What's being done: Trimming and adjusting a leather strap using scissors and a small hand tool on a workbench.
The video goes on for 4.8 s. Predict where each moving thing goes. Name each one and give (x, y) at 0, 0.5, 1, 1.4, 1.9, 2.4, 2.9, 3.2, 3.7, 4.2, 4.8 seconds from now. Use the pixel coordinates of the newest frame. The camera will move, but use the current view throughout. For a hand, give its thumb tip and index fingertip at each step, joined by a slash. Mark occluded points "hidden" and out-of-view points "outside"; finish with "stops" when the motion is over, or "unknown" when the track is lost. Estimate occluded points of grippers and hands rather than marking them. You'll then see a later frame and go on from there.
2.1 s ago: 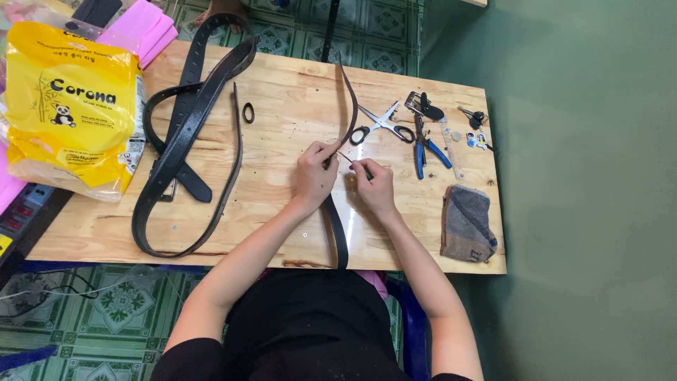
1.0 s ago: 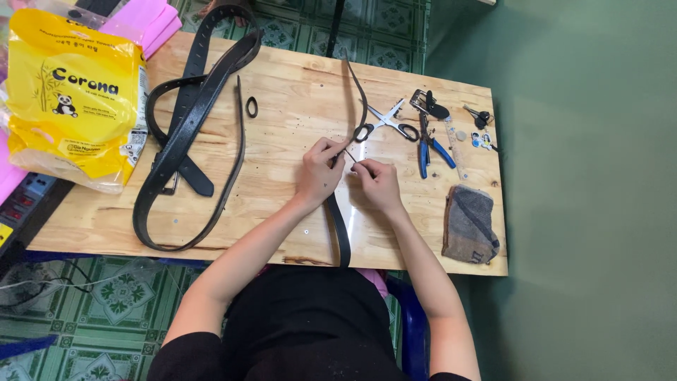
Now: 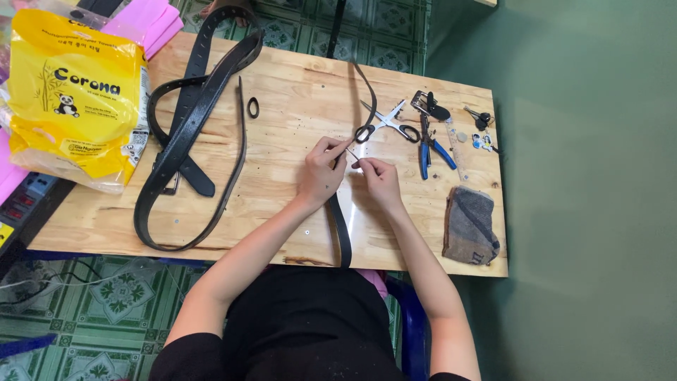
left hand: (342, 153)/(352, 141) (342, 152)/(348, 139) (347, 144)/(347, 141) (343, 140)/(347, 144) (344, 140)/(345, 145) (344, 142)/(346, 144) (345, 144)/(346, 145) (347, 144)/(348, 144) (341, 138)/(344, 140) stops
right hand: (360, 158)/(352, 162) (358, 161)/(357, 156) (363, 158)/(365, 155) (362, 158)/(365, 155) (358, 160)/(360, 157) (355, 164)/(359, 157) (363, 160)/(355, 165) (361, 162)/(357, 163) (360, 162)/(365, 154) (361, 163)/(355, 167) (355, 164)/(357, 158)

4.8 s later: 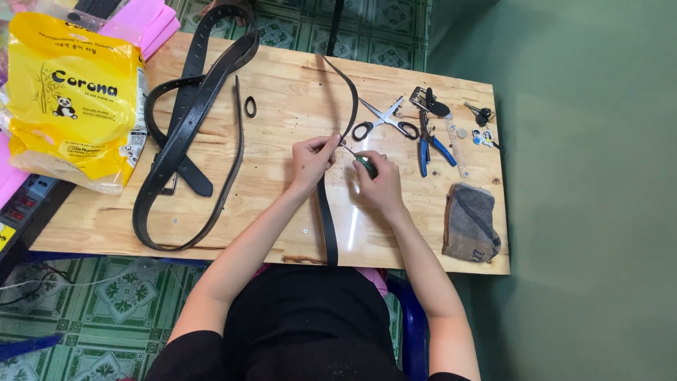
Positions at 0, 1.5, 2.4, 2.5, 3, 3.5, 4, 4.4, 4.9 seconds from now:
left hand: (338, 137)/(340, 139) (339, 139)/(339, 138) (339, 138)/(341, 138) (339, 137)/(341, 139) (341, 140)/(341, 139) (342, 140)/(343, 140) (339, 140)/(340, 139) (349, 146)/(350, 146) (347, 145)/(342, 135)

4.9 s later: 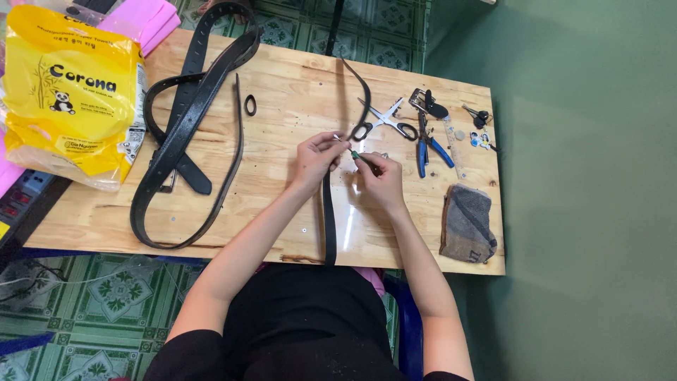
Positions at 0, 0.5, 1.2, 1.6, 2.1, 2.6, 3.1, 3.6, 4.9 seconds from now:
black leather strap: (332, 159) (326, 157) (326, 158) (327, 157) (328, 158) (330, 159) (343, 167) (339, 162) (340, 157)
small green-handled screwdriver: (353, 153) (357, 153) (357, 152) (356, 153) (359, 153) (360, 161) (364, 167) (364, 165) (376, 164)
left hand: (348, 143)/(343, 133) (338, 135)/(337, 132) (335, 135)/(335, 134) (336, 135)/(336, 137) (340, 136)/(337, 138) (342, 142)/(341, 141) (351, 155)/(351, 152) (349, 146)/(350, 147) (345, 133)/(348, 139)
right hand: (356, 160)/(353, 158) (361, 158)/(359, 157) (360, 156)/(362, 152) (360, 157)/(362, 154) (370, 153)/(367, 169) (356, 160)/(356, 161) (357, 162)/(356, 160) (354, 159)/(365, 165) (362, 153)/(372, 163)

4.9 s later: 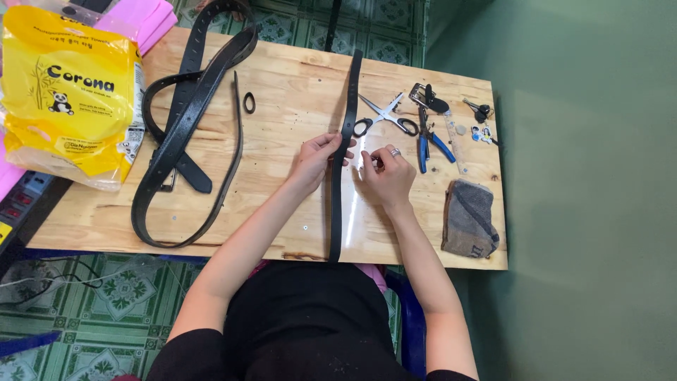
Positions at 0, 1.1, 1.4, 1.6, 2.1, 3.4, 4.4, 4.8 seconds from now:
small green-handled screwdriver: (376, 163) (372, 159) (371, 159) (371, 160) (370, 157) (374, 161) (374, 162) (390, 153)
right hand: (361, 152)/(372, 163) (366, 151)/(365, 145) (366, 151)/(363, 144) (362, 152)/(363, 149) (369, 152)/(364, 141) (367, 153)/(361, 152) (367, 155)/(362, 154) (375, 146)/(372, 142)

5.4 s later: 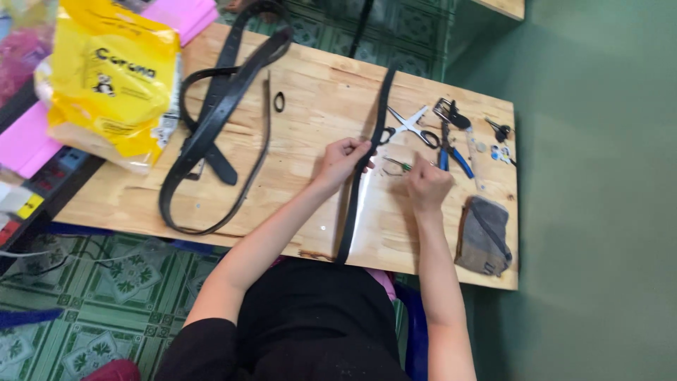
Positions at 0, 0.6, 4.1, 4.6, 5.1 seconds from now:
right hand: (411, 153)/(412, 162) (402, 181)/(401, 198) unknown

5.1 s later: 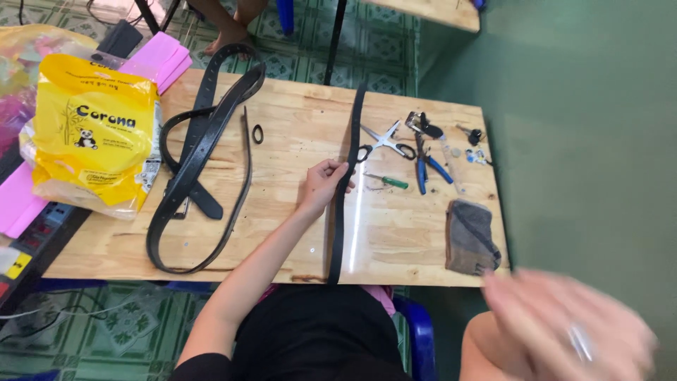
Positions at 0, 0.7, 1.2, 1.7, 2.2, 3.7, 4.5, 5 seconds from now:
black leather strap: (345, 182) (334, 179) (321, 177) (329, 180) (333, 184) stops
small green-handled screwdriver: (387, 180) (382, 180) (382, 175) (387, 174) (378, 176) (365, 184) (365, 178) (384, 172)
left hand: (348, 163)/(348, 168) (338, 153)/(342, 155) (325, 145)/(331, 152) (344, 163)/(341, 161) (344, 165)/(340, 170) (337, 171)/(345, 169) (339, 169)/(346, 173) (343, 171)/(345, 173)
right hand: (500, 258)/(470, 257) (380, 187)/(380, 183) (377, 185)/(378, 175) (383, 176)/(377, 169) (376, 178)/(373, 173) (355, 179)/(351, 175) (353, 177)/(351, 171) (377, 169)/(377, 164)

